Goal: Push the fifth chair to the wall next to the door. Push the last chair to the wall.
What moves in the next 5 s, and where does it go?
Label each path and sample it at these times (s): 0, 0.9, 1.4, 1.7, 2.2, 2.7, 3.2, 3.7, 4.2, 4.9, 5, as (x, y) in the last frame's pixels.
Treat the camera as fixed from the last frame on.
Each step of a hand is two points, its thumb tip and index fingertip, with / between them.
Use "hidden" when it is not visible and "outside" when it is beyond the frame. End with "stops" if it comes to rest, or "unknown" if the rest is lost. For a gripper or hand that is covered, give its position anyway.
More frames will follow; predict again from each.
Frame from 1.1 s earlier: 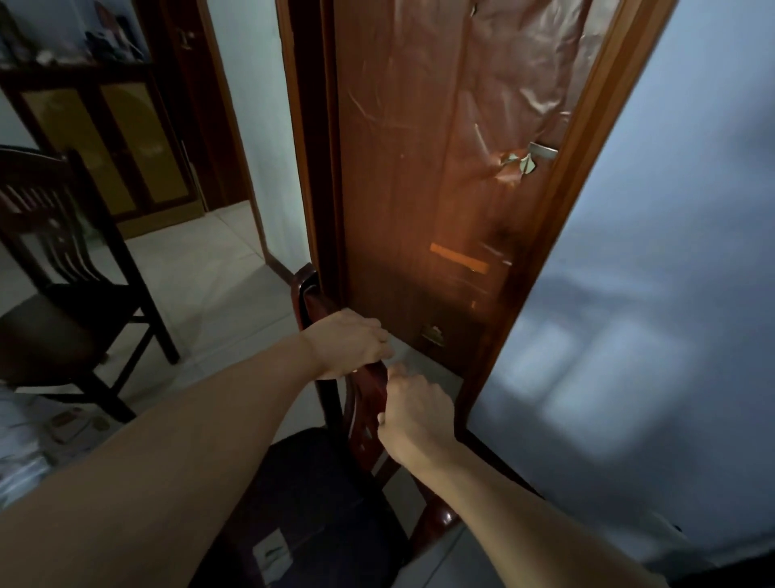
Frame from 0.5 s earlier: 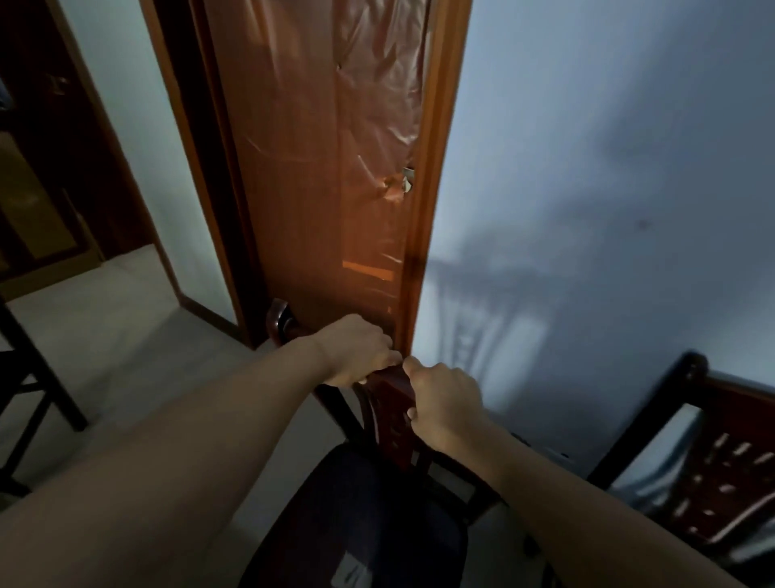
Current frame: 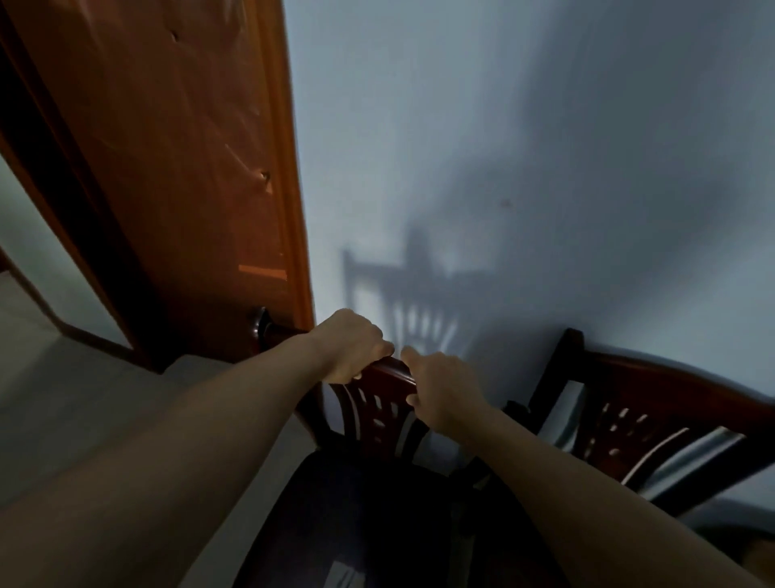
dark wooden chair with a sticker on the seat: (375, 467) (398, 395) (406, 394) (404, 396) (391, 410) (391, 410) (391, 410) hidden hidden hidden hidden
left hand: (361, 364)/(377, 347) (406, 301)/(418, 291) (420, 298)/(427, 289) (418, 297)/(425, 289) (388, 314)/(399, 294) (305, 354)/(312, 329) (96, 406)/(101, 366) outside outside outside outside
right hand: (406, 390)/(406, 359) (448, 318)/(448, 297) (453, 319)/(455, 298) (455, 317)/(457, 301) (435, 337)/(443, 307) (367, 366)/(371, 320) (175, 397)/(174, 341) outside outside outside outside

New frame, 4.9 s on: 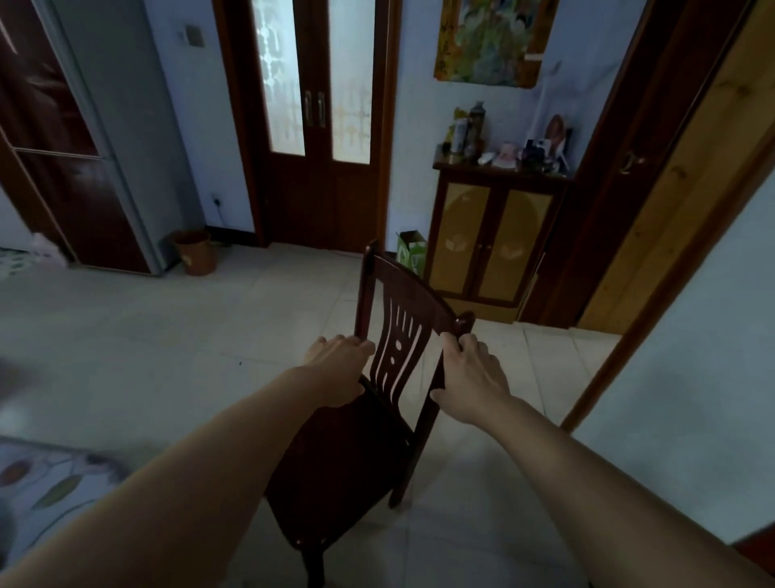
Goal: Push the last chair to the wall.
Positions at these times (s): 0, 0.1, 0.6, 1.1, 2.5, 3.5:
dark wooden chair with a slotted back: (369, 406) (369, 406) (369, 406) (384, 396) (567, 405) (608, 445)
left hand: (364, 382)/(373, 345) (365, 358)/(376, 324) (397, 292)/(411, 268) (411, 281)/(412, 281) (624, 294)/(637, 299) (711, 340)/(728, 339)
right hand: (432, 389)/(440, 339) (430, 361)/(440, 315) (417, 300)/(429, 273) (412, 297)/(424, 291) (634, 314)/(648, 308) (732, 361)/(763, 361)

